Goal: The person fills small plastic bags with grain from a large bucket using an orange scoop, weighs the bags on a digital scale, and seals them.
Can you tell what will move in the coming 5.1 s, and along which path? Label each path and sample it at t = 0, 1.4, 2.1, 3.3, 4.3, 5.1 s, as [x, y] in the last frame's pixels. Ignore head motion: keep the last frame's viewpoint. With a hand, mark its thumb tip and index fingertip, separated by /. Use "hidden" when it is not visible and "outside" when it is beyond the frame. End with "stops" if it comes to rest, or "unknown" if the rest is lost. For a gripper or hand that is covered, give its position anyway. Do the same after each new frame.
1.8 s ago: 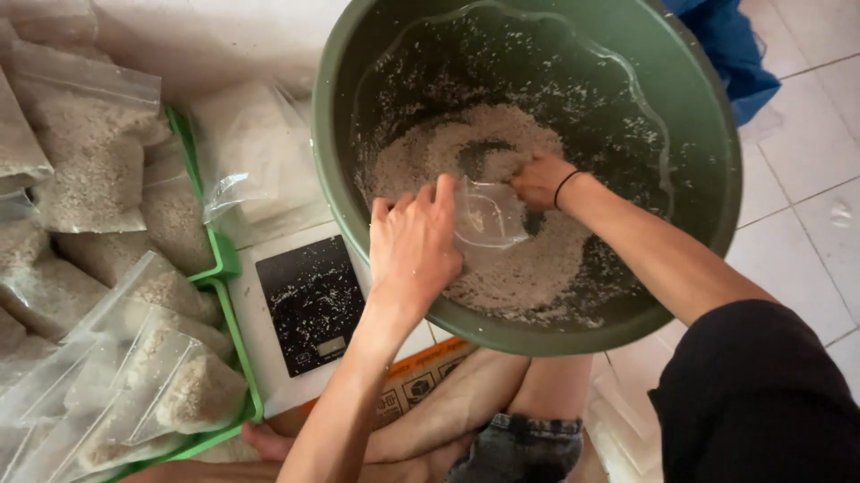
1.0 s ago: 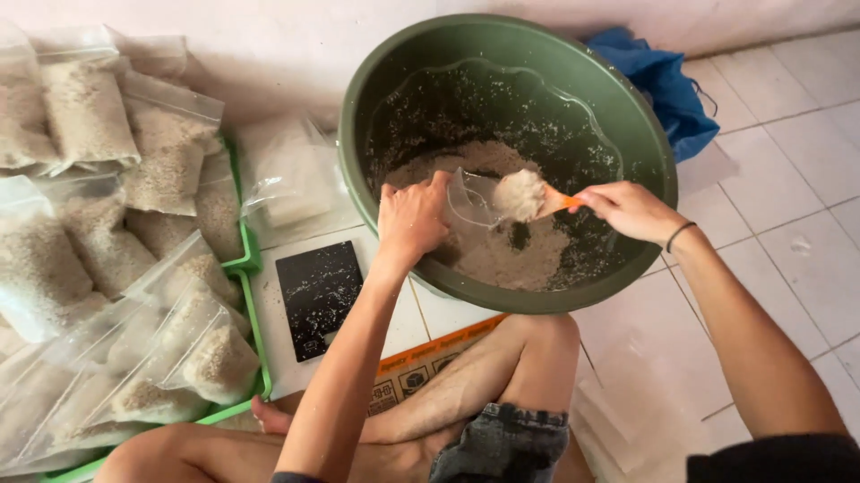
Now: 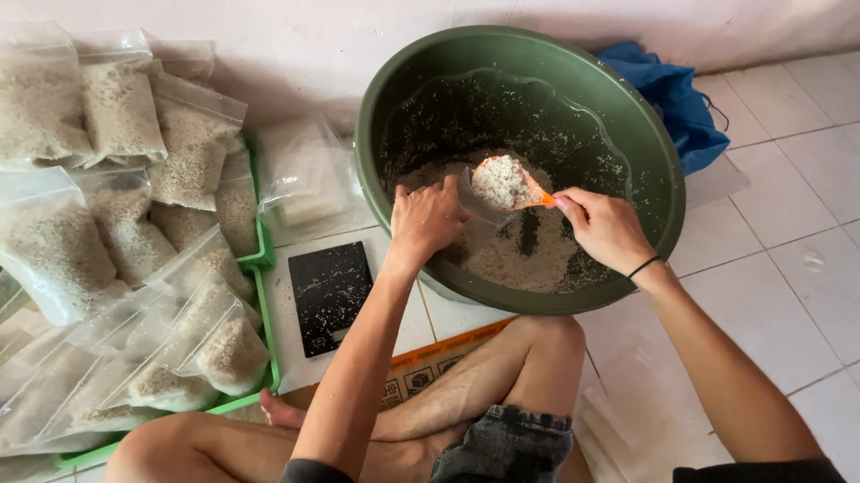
orange scoop: [532, 193] [527, 193] [527, 195] [550, 162] [527, 246] [549, 189]
left hand: [465, 213]/[450, 187] [464, 214]/[449, 188] [464, 215]/[450, 186] [442, 225]/[443, 190] stops
right hand: [563, 202]/[554, 202] [552, 206]/[550, 202] [553, 209]/[548, 201] [569, 170]/[574, 172] [538, 241]/[540, 251] [583, 200]/[566, 199]

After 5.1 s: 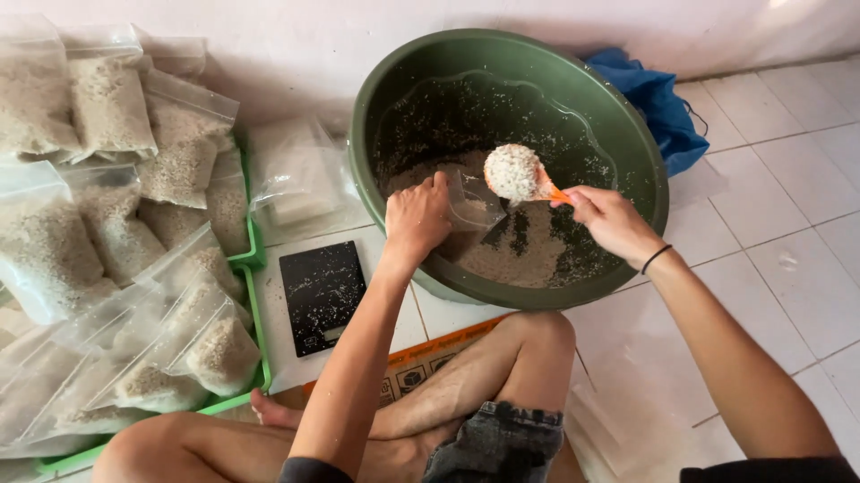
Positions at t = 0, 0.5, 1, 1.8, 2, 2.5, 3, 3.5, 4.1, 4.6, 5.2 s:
orange scoop: [540, 186] [515, 198] [516, 193] [519, 183] [539, 188] [501, 253] [501, 253] [501, 253] [501, 253] [505, 251] [505, 223]
small clear zip bag: [469, 212] [471, 216] [471, 213] [468, 212] [467, 213] [461, 221] [455, 226] [456, 224] [454, 228] [456, 217] [460, 216]
left hand: [432, 217]/[436, 192] [437, 216]/[437, 190] [437, 211]/[437, 189] [433, 212]/[436, 191] [430, 207]/[435, 191] [430, 196]/[438, 200] [415, 216]/[417, 225] [409, 208]/[415, 219] [416, 216]/[422, 213] [425, 211]/[422, 203] [428, 210]/[425, 204]
right hand: [573, 196]/[556, 196] [545, 202]/[534, 202] [542, 203]/[534, 199] [546, 200]/[537, 192] [563, 213]/[553, 209] [487, 234]/[490, 227] [493, 217]/[488, 219] [493, 208]/[491, 210] [500, 221]/[493, 216] [519, 239]/[508, 230] [516, 213]/[515, 213]

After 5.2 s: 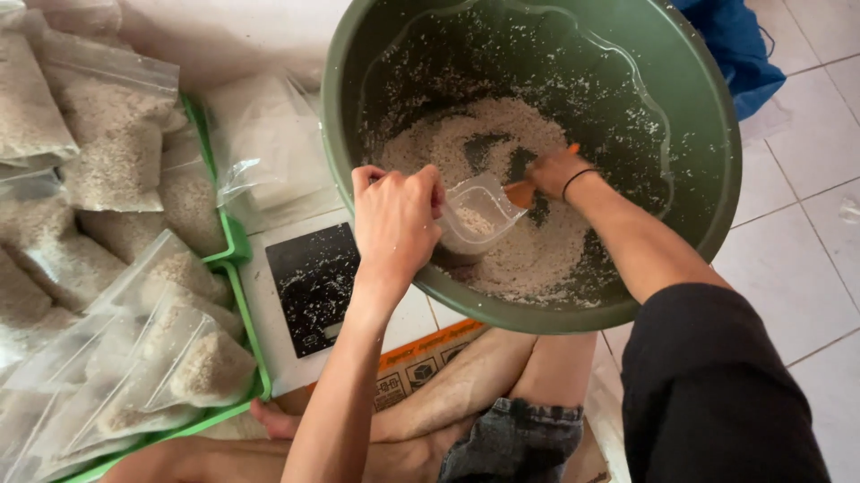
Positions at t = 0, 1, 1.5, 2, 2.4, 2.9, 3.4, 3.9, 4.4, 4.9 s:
orange scoop: [527, 190] [583, 150] [552, 169] [548, 175] [556, 178] [520, 226] stops
small clear zip bag: [474, 219] [485, 214] [484, 217] [486, 216] [486, 218] [481, 224] [459, 233] [421, 159] [239, 270] [294, 292]
left hand: [435, 210]/[430, 206] [449, 212]/[444, 202] [450, 212]/[443, 204] [450, 211]/[442, 202] [447, 212]/[441, 202] [439, 220]/[438, 225] [412, 222]/[419, 235] [342, 182]/[332, 184] [167, 303]/[159, 307] [260, 309]/[254, 314]
right hand: [540, 178]/[538, 177] [619, 159]/[598, 164] [585, 180]/[578, 186] [597, 194]/[572, 185] [611, 199]/[579, 192] [535, 239]/[528, 216] [510, 227]/[506, 226] [497, 132]/[506, 124] [276, 235]/[285, 235] [320, 269]/[323, 266]

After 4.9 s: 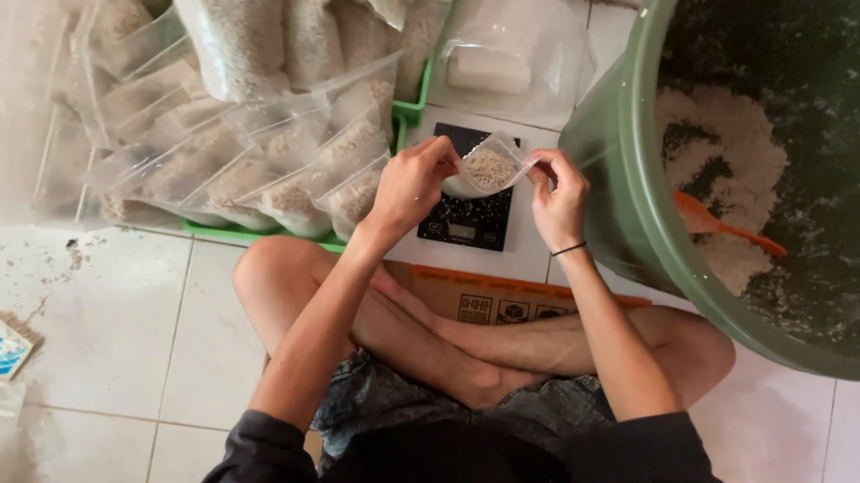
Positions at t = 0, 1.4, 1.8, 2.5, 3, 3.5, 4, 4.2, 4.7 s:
left hand: [455, 165]/[451, 167] [437, 221]/[432, 195] [486, 224]/[491, 132] [486, 182]/[487, 172] [470, 160]/[470, 153] [464, 154]/[464, 147] [463, 157]/[462, 150] [465, 160]/[465, 158] [468, 164]/[466, 161]
right hand: [525, 161]/[528, 160] [528, 207]/[525, 202] [487, 210]/[530, 138] [489, 177]/[502, 171] [489, 164]/[515, 144] [477, 163]/[508, 138] [478, 162]/[505, 141] stops

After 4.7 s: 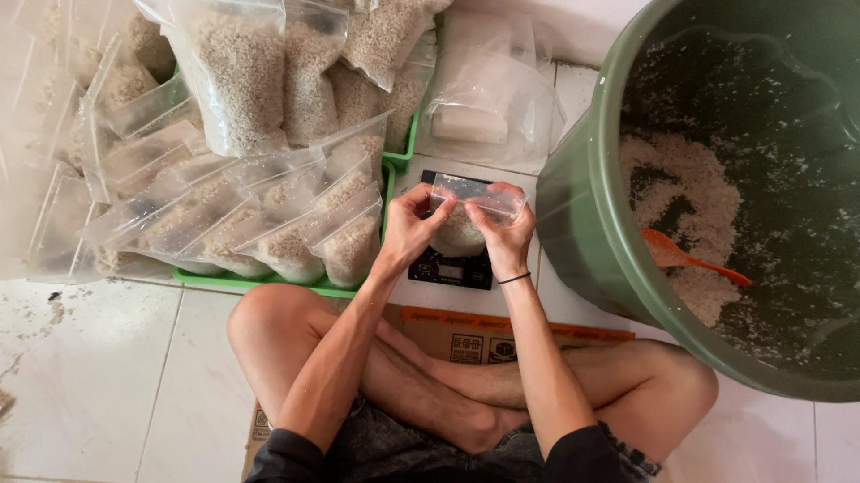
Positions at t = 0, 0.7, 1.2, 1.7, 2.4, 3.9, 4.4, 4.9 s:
small clear zip bag: [464, 219] [463, 220] [462, 222] [462, 221] [462, 221] [462, 223] [381, 223] [147, 230]
left hand: [455, 205]/[453, 202] [460, 210]/[458, 207] [460, 211]/[458, 207] [459, 211]/[457, 206] [458, 211]/[457, 206] [467, 258]/[451, 185] [383, 278]/[346, 215] [185, 267]/[136, 218]
right hand: [461, 207]/[486, 187] [465, 212]/[495, 193] [478, 213]/[515, 192] [487, 214]/[524, 195] [502, 215]/[538, 204] [480, 207]/[511, 199] [450, 222]/[465, 184] [374, 276]/[368, 268]

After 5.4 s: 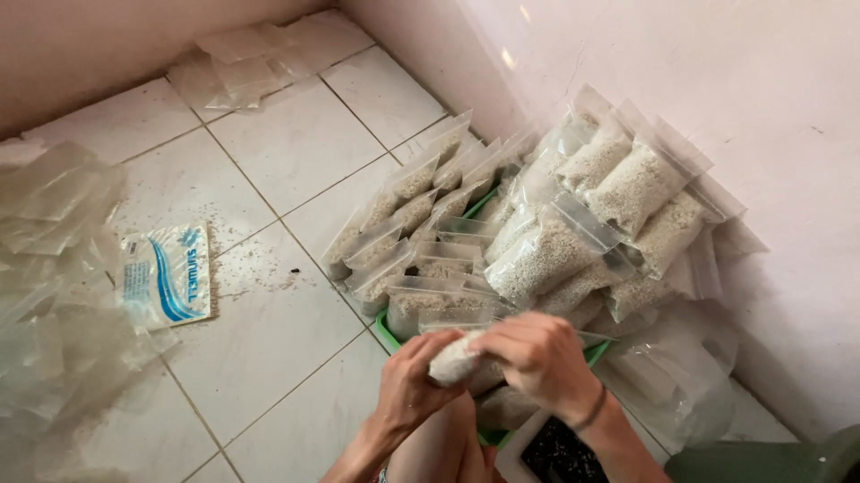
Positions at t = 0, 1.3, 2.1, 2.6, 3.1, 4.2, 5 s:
small clear zip bag: [460, 356] [488, 157] hidden hidden hidden hidden hidden
left hand: [471, 380]/[458, 334] [399, 415]/[393, 400] unknown
right hand: [470, 344]/[475, 345] [490, 129]/[493, 133] [630, 366]/[638, 342] [634, 365]/[630, 354] [628, 360]/[624, 361] outside outside

